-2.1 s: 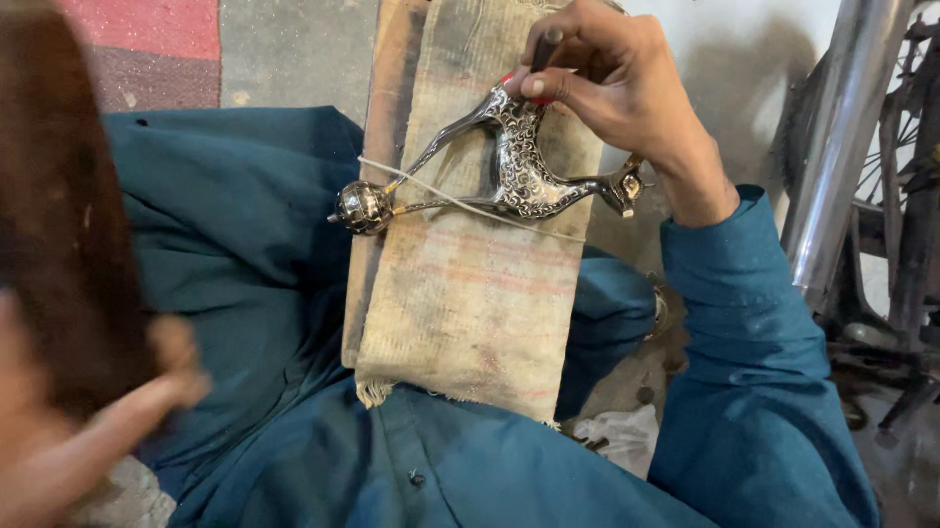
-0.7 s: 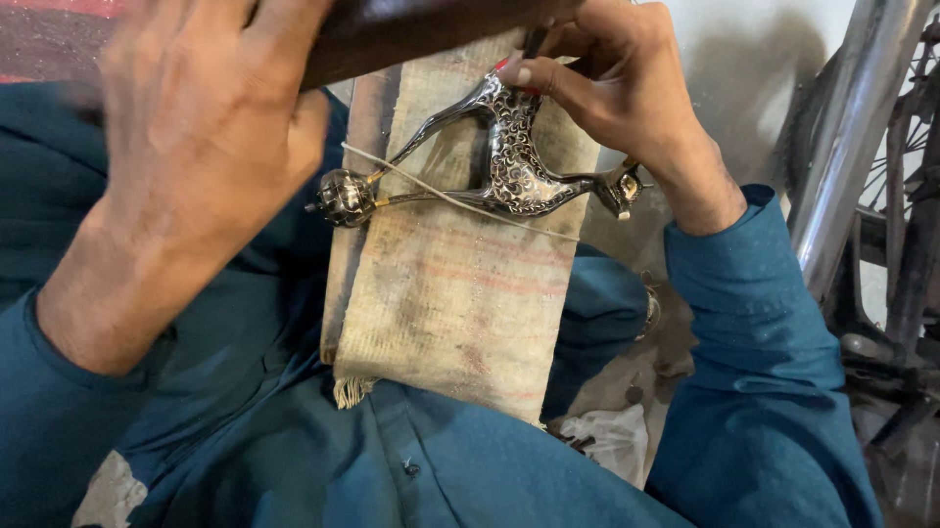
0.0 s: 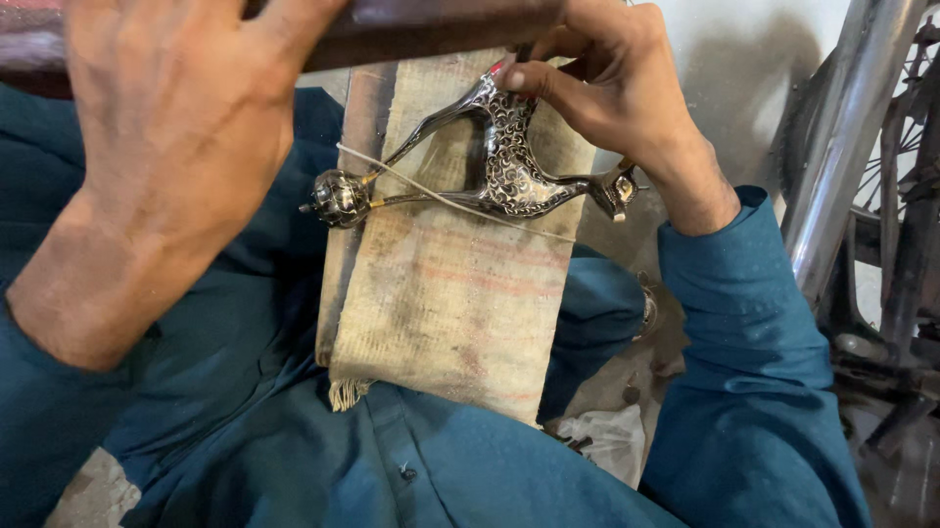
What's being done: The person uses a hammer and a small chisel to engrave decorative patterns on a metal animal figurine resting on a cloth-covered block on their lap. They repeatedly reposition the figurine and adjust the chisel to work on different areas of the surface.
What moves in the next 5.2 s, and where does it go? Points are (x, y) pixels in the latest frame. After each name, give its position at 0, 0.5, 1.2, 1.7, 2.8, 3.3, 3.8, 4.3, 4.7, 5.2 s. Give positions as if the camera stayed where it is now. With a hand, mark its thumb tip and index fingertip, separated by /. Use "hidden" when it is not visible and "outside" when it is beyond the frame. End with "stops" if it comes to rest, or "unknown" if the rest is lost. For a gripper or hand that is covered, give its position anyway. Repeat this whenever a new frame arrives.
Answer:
engraved metal deer figurine: (508, 166) (508, 166) (508, 166) (508, 166) (508, 166) (508, 166) (508, 166) (508, 166) (508, 166) (432, 191)
dark wooden mallet stick: (331, 26) (332, 17) (326, 5) (339, 9) outside (244, 51) (186, 349) (226, 414) stops
small metal chisel: (521, 56) (523, 48) (522, 46) (529, 27) (514, 26) hidden hidden hidden hidden hidden
white string loop: (449, 202) (449, 202) (449, 202) (449, 202) (449, 202) (449, 202) (449, 202) (449, 202) (449, 202) (407, 241)
left hand: (240, 75)/(273, 14) (240, 59)/(290, 12) (258, 43)/outside (291, 83)/outside (246, 23)/outside (220, 157)/(201, 27) (162, 398)/(178, 311) (158, 329)/(183, 280) (350, 170)/(365, 122) (336, 183)/(348, 147)
right hand: (521, 77)/(530, 44) (513, 76)/(525, 59) (509, 75)/(514, 48) (517, 59)/(520, 28) (506, 64)/(507, 38) (570, 14)/(577, 13) (661, 1)/(665, 35) (625, 219)/(612, 236) (519, 286)/(514, 309) (474, 274)/(502, 255)

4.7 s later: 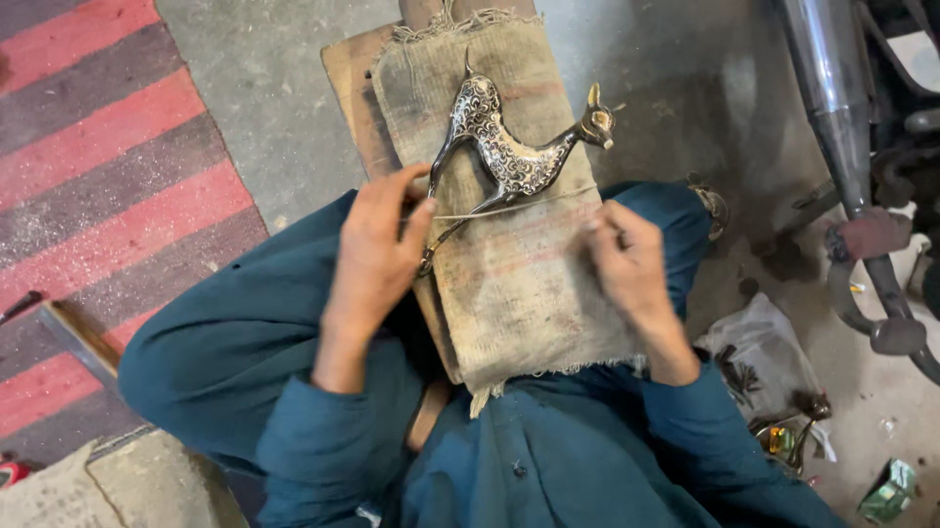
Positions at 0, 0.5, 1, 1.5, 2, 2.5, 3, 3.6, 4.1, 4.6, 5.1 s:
engraved metal deer figurine: (502, 153) (491, 171) (485, 195) (495, 184) (477, 192) (474, 174) (458, 207) (515, 174) (529, 151) (530, 158) (566, 139)
small metal chisel: hidden hidden (575, 251) (585, 264) (604, 279) (582, 280) (581, 279) (613, 307) (603, 316) (595, 325) (587, 333)
white string loop: (507, 208) (491, 222) (492, 254) (500, 286) (500, 284) (498, 293) (503, 294) (517, 302) (489, 261) (490, 259) (502, 312)
left hand: (427, 202)/(419, 166) (421, 219)/(416, 190) (412, 261)/(402, 250) (437, 282)/(407, 235) (393, 237)/(374, 189) (501, 184)/(447, 107) (471, 220)/(448, 122) (444, 97)/(481, 97) (485, 104)/(487, 94) (498, 141)/(526, 108) (578, 148)/(619, 94)
right hand: (589, 219)/(596, 240) (550, 228)/(562, 202) (543, 235)/(561, 243) (559, 236)/(569, 256) (565, 267)/(589, 270) (543, 269)/(571, 279) (542, 269)/(566, 278) (567, 324)/(585, 306) (534, 230)/(550, 208) (532, 217)/(549, 195) (553, 352)/(563, 335)

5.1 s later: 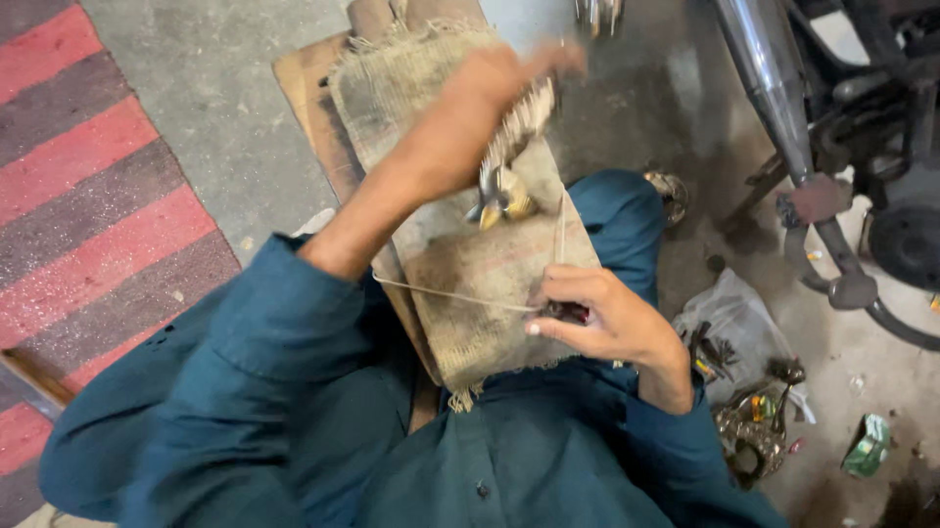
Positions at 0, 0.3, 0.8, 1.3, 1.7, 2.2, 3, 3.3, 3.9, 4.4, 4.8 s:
engraved metal deer figurine: (521, 125) (500, 147) (491, 142) stops
dark wooden mallet stick: (423, 405) (423, 405) (423, 405) (423, 405) (395, 396) (360, 385) (303, 209) (312, 123) (365, 35) (380, 39) (362, 38)
small metal chisel: (561, 311) (565, 273) (587, 204) (606, 147) (606, 103) (575, 63) (524, 89) (510, 95) (504, 105) (498, 108) (502, 112)
white string loop: (477, 301) (476, 278) (456, 200) (445, 188) stops
left hand: (533, 130)/(565, 73) (507, 117)/(499, 56) (460, 138)/(439, 88) (361, 210)/(361, 177) (436, 358)/(431, 338) (357, 416)/(335, 379) (328, 267)/(288, 220) (326, 193)/(290, 135) (296, 77)/(343, 11) (300, 72)/(326, 29) (298, 87)/(313, 35)
right hand: (531, 333)/(539, 316) (534, 294)/(540, 273) (519, 170)/(529, 160) (582, 142)/(590, 141) (599, 115)/(593, 103) (595, 52)/(576, 36) (513, 99)/(517, 70) (501, 111)/(502, 81) (494, 116)/(495, 93) (488, 120)/(486, 89) (493, 123)/(490, 99)

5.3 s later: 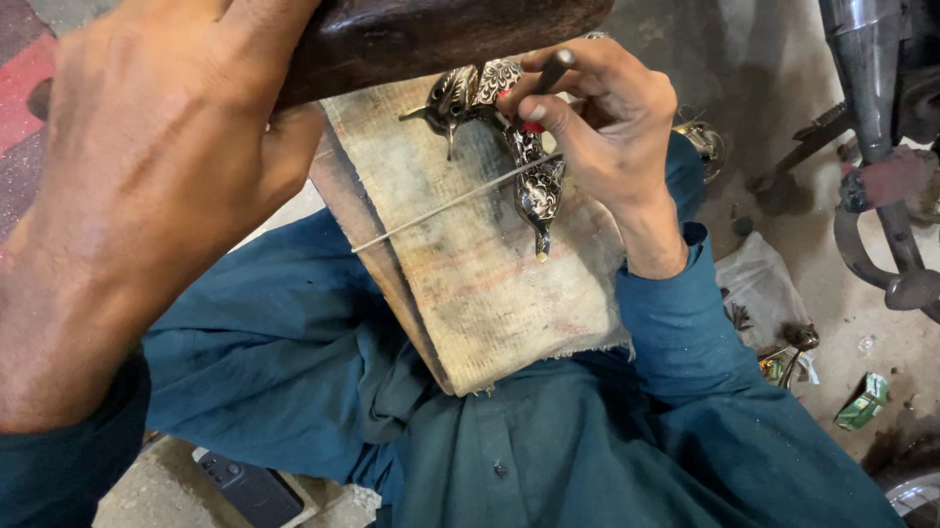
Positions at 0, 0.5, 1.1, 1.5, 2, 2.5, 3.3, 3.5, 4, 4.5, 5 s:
dark wooden mallet stick: (360, 47) (367, 48) (379, 27) (382, 16) (405, 12) outside (425, 27) (433, 18) (473, 30) (479, 48) (490, 25)
left hand: (289, 104)/outside (278, 84)/(308, 6) (246, 72)/(290, 12) (269, 39)/outside (273, 14)/outside (284, 52)/outside (322, 131)/outside (308, 111)/outside (307, 44)/outside (315, 55)/outside (323, 79)/outside

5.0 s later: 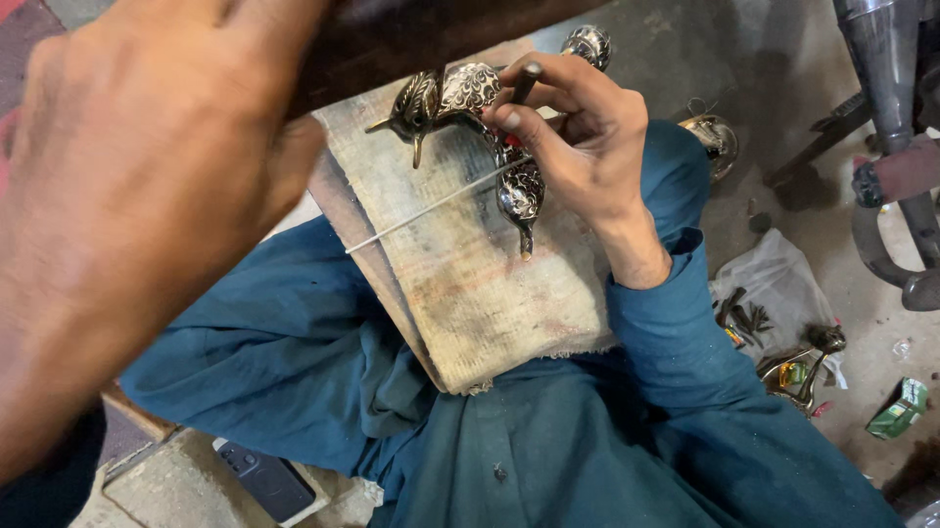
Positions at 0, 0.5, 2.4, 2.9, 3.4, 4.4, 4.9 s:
engraved metal deer figurine: (498, 135) (498, 135) (498, 135) (498, 135) (498, 135) (476, 141) (474, 149)
dark wooden mallet stick: (374, 44) (384, 46) (393, 15) (275, 34) (364, 352) (387, 324) (387, 324)
small metal chisel: (521, 88) (524, 89) (521, 83) (612, 34) (665, 24) hidden hidden
white string loop: (441, 201) (441, 201) (441, 201) (441, 201) (441, 201) (474, 177) (467, 186)
left hand: (272, 94)/outside (246, 62)/(303, 26) (275, 61)/outside (253, 132)/(218, 14) (370, 385)/(363, 326) (415, 119)/(442, 107) (396, 204)/(411, 170)
right hand: (508, 106)/(511, 72) (512, 102)/(517, 62) (510, 107)/(508, 67) (587, 59)/(578, 48) (575, 13)/(612, 31) (541, 186)/(529, 141) (543, 176)/(531, 156)

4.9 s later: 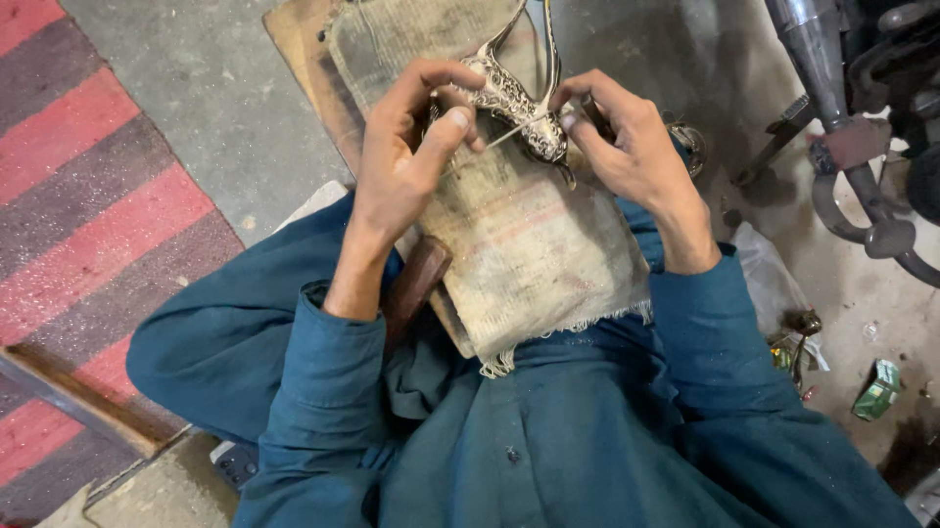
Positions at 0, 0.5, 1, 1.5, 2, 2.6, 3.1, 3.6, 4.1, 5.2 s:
engraved metal deer figurine: (510, 97) (506, 98) (508, 107) (511, 87) (511, 87) (549, 37) (509, 84) (516, 107) stops
dark wooden mallet stick: (407, 301) (407, 301) (407, 301) (396, 311) (358, 256) (419, 306) (433, 303) (451, 298) (425, 323) (518, 91)
small metal chisel: hidden hidden hidden (638, 87) (592, 10) (573, 39) (557, 64) (576, 73) (615, 77) (570, 90)
white string loop: (496, 142) (496, 142) (480, 187) (480, 187) (480, 187) (480, 187) (522, 160) (555, 153) (588, 130) (588, 130)
left hand: (461, 114)/(475, 84) (445, 124)/(456, 83) (446, 137)/(460, 96) (403, 328)/(381, 278) (390, 283)/(357, 250) (414, 309)/(401, 275) (502, 206)/(486, 184) (477, 187)/(471, 170) (427, 358)/(402, 328) (439, 168)/(457, 72)
right hand: (569, 121)/(559, 102) (565, 94)/(567, 87) (594, 131)/(596, 119) (617, 108)/(621, 92) (585, 31)/(585, 20) (534, 49)/(565, 25) (517, 102)/(499, 48) (543, 78)/(523, 61) (611, 92)/(604, 70) (563, 102)/(563, 76)

